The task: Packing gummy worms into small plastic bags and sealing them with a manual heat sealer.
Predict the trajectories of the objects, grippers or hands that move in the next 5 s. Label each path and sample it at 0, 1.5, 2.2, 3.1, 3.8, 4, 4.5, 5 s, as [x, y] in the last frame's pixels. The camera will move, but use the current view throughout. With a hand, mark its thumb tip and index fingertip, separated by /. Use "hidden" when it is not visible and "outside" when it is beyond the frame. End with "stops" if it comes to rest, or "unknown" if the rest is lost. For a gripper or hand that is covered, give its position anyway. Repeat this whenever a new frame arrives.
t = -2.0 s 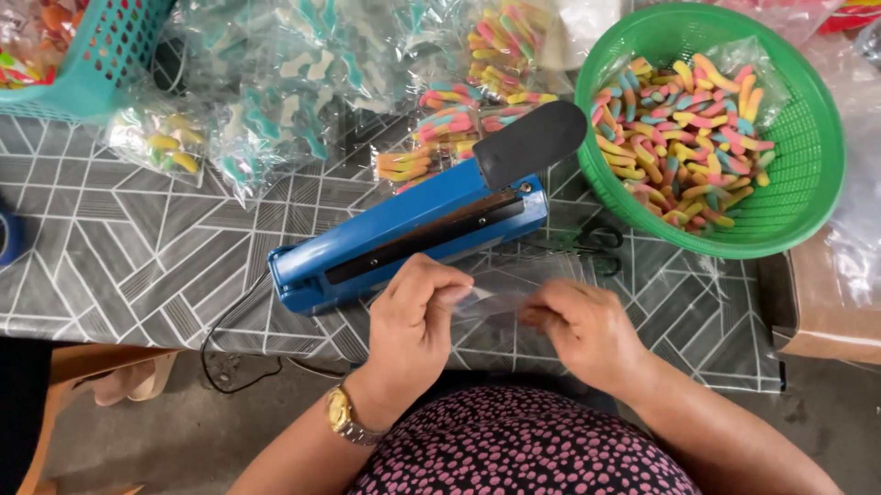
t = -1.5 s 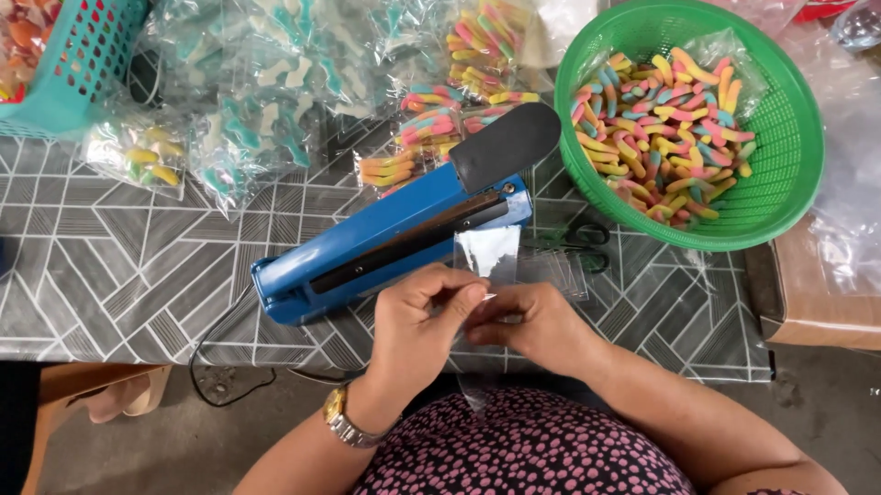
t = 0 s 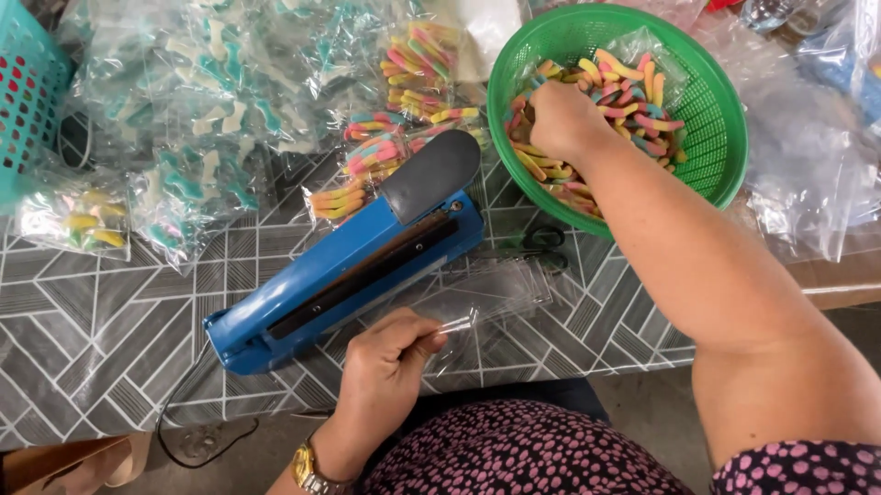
small bunch of colorful gummy worms: hidden hidden [592, 105] [628, 106] [486, 272] [484, 275] [475, 290] [479, 286]
left hand: [444, 334]/[448, 333] [450, 344]/[457, 331] [442, 341]/[446, 330] [441, 341]/[443, 329] [431, 330]/[441, 321] [427, 324]/[438, 317] [436, 330]/[443, 311] [438, 326]/[437, 300]
right hand: [553, 130]/[548, 120] [544, 119]/[559, 128] [591, 117]/[597, 106] [632, 113]/[619, 95] [503, 270]/[477, 245] [499, 276]/[481, 252] [483, 276]/[472, 264] [481, 282]/[487, 271]

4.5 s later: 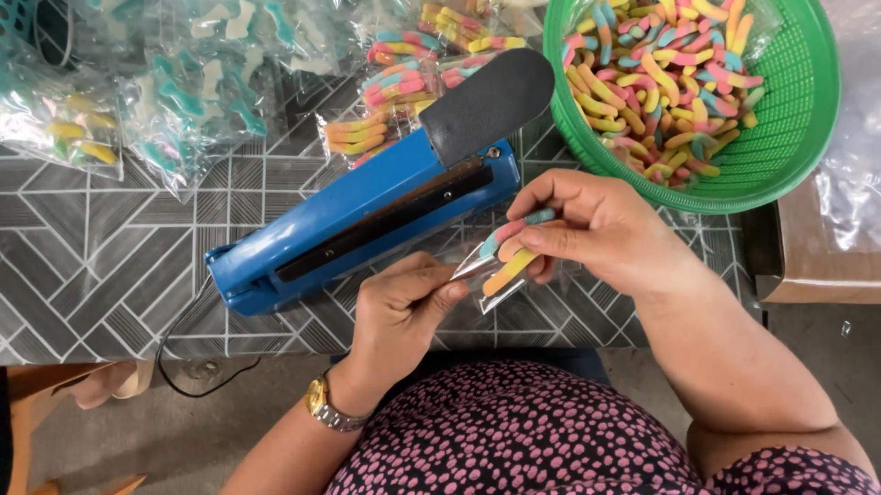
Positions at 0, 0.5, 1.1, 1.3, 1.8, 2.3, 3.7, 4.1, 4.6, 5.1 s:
small clear plastic bag: [479, 282] [478, 280] [476, 273] [471, 271] [470, 276] [475, 279] [470, 263] [469, 268] [479, 272] [483, 271]
small bunch of colorful gummy worms: [512, 250] [517, 246] [515, 251] [506, 250] [502, 253] [497, 268] [477, 250] [470, 264] [481, 271] [485, 269]
left hand: [464, 290]/[472, 269] [466, 286]/[467, 257] [461, 279]/[463, 259] [451, 275]/[463, 257] [451, 280]/[462, 253] [455, 284]/[463, 255] [488, 271]/[472, 228] [494, 275]/[466, 200] [494, 300]/[482, 225] [498, 297]/[483, 219]
right hand: [524, 236]/[511, 221] [520, 242]/[528, 231] [516, 250]/[520, 232] [514, 253]/[513, 239] [519, 253]/[511, 238] [522, 266]/[511, 255] [493, 259]/[482, 227] [483, 256]/[484, 250] [493, 252]/[512, 249] [497, 263]/[510, 252]

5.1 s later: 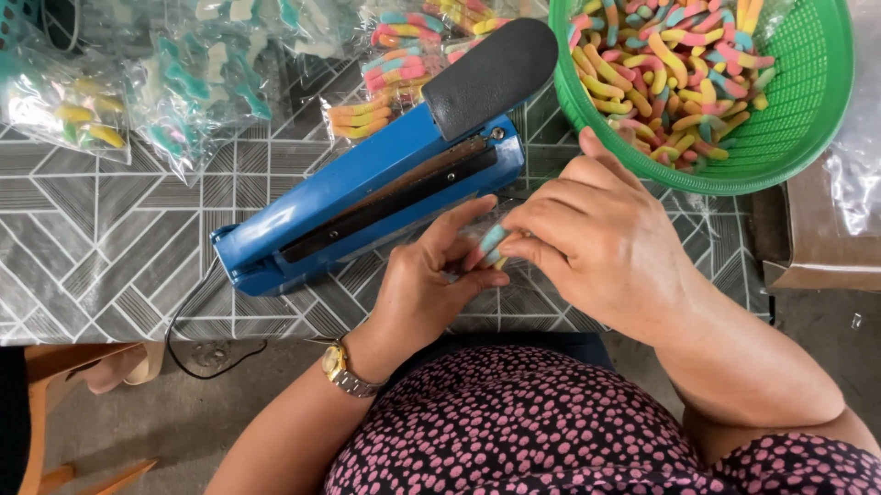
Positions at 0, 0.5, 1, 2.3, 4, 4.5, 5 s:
small clear plastic bag: [487, 252] [504, 252] [498, 256] [496, 262] [372, 236] stops
small bunch of colorful gummy worms: [489, 249] [516, 246] [498, 259] [494, 265] [373, 236] stops
left hand: [502, 279]/[488, 200] [494, 283]/[497, 229] [482, 295]/[480, 231] [509, 313]/[477, 291] [382, 249]/[415, 261] stops
right hand: [501, 242]/[514, 231] [556, 227]/[555, 231] [566, 259]/[611, 285] [497, 242]/[504, 234] unknown

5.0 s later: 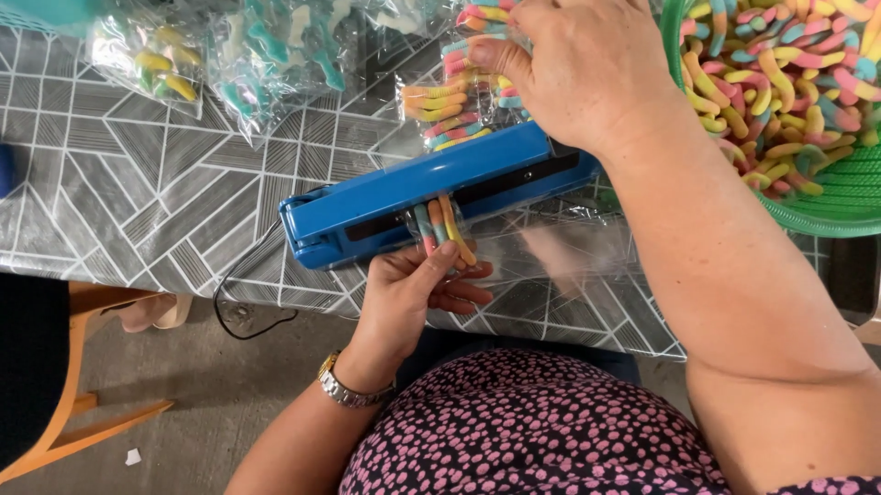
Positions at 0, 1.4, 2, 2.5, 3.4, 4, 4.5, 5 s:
right hand: [478, 55]/[512, 14] [520, 59]/[516, 48] [525, 58]/[517, 59] [521, 61]/[515, 59] [526, 58]/[519, 55] [531, 59]/[519, 65] [494, 43]/[516, 25] [522, 49]/[507, 43]

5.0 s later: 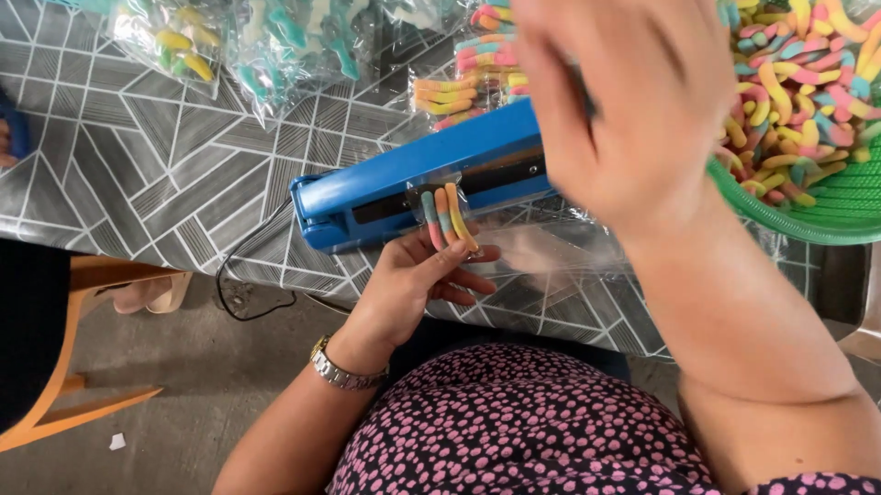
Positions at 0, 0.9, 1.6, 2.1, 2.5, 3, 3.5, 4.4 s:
small clear plastic bag: [443, 213] [439, 214] [444, 213] [446, 213] [445, 212] [447, 209] [466, 225] [473, 248]
small bunch of colorful gummy worms: [446, 217] [434, 222] [446, 217] [446, 217] [447, 216] [448, 211] [467, 230] [478, 256]
left hand: [465, 242]/[481, 241] [457, 238]/[471, 253] [457, 231]/[467, 248] [457, 231]/[464, 243] [454, 227]/[464, 227] [457, 222]/[463, 218] [481, 253]/[478, 245] [450, 217]/[454, 231]
right hand: [542, 30]/[527, 28] [441, 228]/[435, 185] [508, 204]/[490, 172] [498, 196]/[467, 178] [537, 199]/[506, 177] [513, 205]/[505, 185] [488, 221]/[480, 206] [490, 210]/[489, 216]

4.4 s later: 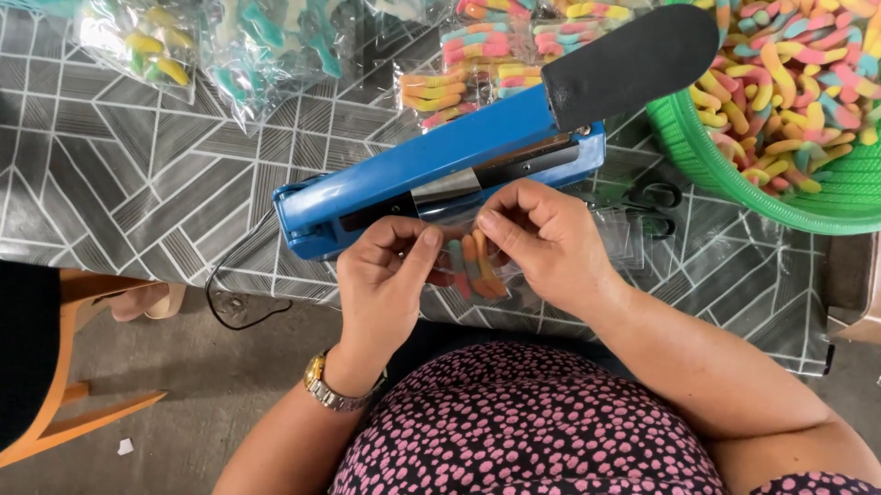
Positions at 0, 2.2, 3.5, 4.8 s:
small clear plastic bag: [465, 256] [441, 227] stops
small bunch of colorful gummy worms: [471, 264] [441, 226] stops
left hand: [439, 226]/[445, 239] [448, 225]/[459, 244] [451, 246]/[466, 237] [456, 250]/[471, 242]
right hand: [482, 215]/[481, 221] [487, 55]/[516, 10] [497, 62]/[498, 52] [490, 66]/[494, 52]

